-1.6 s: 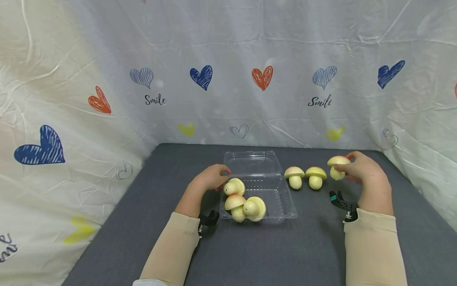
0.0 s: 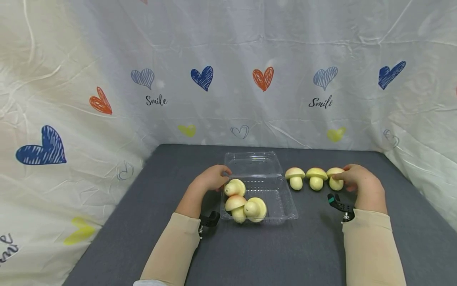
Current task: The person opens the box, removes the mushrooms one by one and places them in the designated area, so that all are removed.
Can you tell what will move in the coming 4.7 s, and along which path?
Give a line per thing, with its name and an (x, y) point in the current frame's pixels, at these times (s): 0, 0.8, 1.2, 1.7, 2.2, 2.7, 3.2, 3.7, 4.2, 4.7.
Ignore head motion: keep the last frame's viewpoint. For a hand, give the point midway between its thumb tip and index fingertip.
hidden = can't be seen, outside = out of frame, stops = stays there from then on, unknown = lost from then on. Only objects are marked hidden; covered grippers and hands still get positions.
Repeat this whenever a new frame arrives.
right hand: (340, 175) (341, 164) (320, 156) (295, 161) (278, 174) (258, 188) (251, 200) (251, 204) (252, 200) (253, 199)

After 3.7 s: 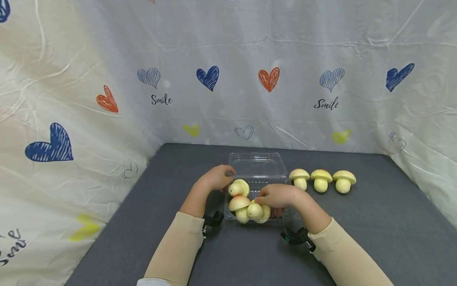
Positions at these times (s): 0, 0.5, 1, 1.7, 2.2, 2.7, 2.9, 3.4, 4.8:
pale yellow toy mushroom: (258, 211) (261, 209) (262, 207) (263, 207) (264, 203) (269, 197) (271, 194) (274, 191) (307, 189)
right hand: (255, 205) (256, 201) (257, 200) (258, 203) (262, 198) (266, 192) (269, 189) (273, 186) (305, 184)

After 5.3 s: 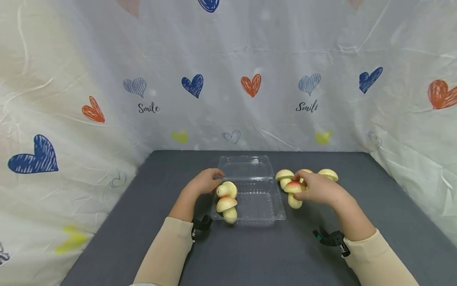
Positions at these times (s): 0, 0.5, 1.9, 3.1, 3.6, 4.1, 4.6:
pale yellow toy mushroom: (295, 194) (290, 199) (288, 199) (284, 199) stops
right hand: (293, 189) (287, 195) (289, 191) (275, 180) (265, 183) (255, 184) (235, 185)

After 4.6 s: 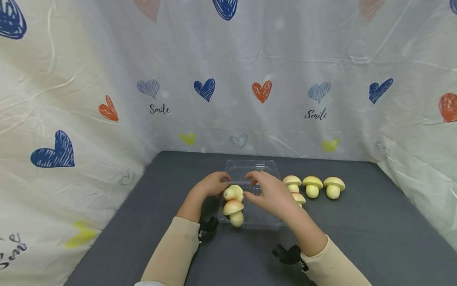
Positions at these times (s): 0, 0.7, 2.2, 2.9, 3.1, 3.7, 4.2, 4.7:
pale yellow toy mushroom: (234, 212) (234, 212) (234, 213) (242, 207) (243, 205) (246, 201) (251, 199) (255, 193)
right hand: (243, 188) (235, 202) (230, 210) (240, 205) (241, 203) (245, 199) (248, 196) (253, 191)

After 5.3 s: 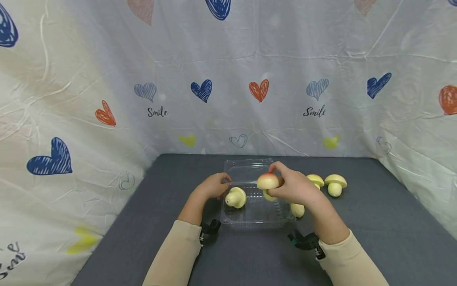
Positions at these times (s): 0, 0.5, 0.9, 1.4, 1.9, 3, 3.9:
pale yellow toy mushroom: (268, 186) (276, 183) (290, 179) (305, 182) (312, 184) (320, 195) (318, 203)
right hand: (267, 184) (278, 180) (291, 177) (303, 179) (309, 180) (319, 190) (318, 199)

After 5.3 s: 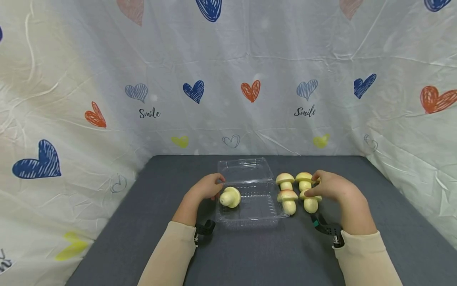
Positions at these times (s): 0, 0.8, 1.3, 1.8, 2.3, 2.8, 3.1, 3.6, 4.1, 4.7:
pale yellow toy mushroom: (230, 197) (230, 197) (230, 197) (230, 197) (230, 197) (229, 199) (229, 203) (228, 204) (228, 208) (228, 209)
right hand: (307, 188) (276, 185) (261, 188) (249, 195) (240, 201) (229, 197) (231, 199) (231, 200) (228, 202) (227, 203)

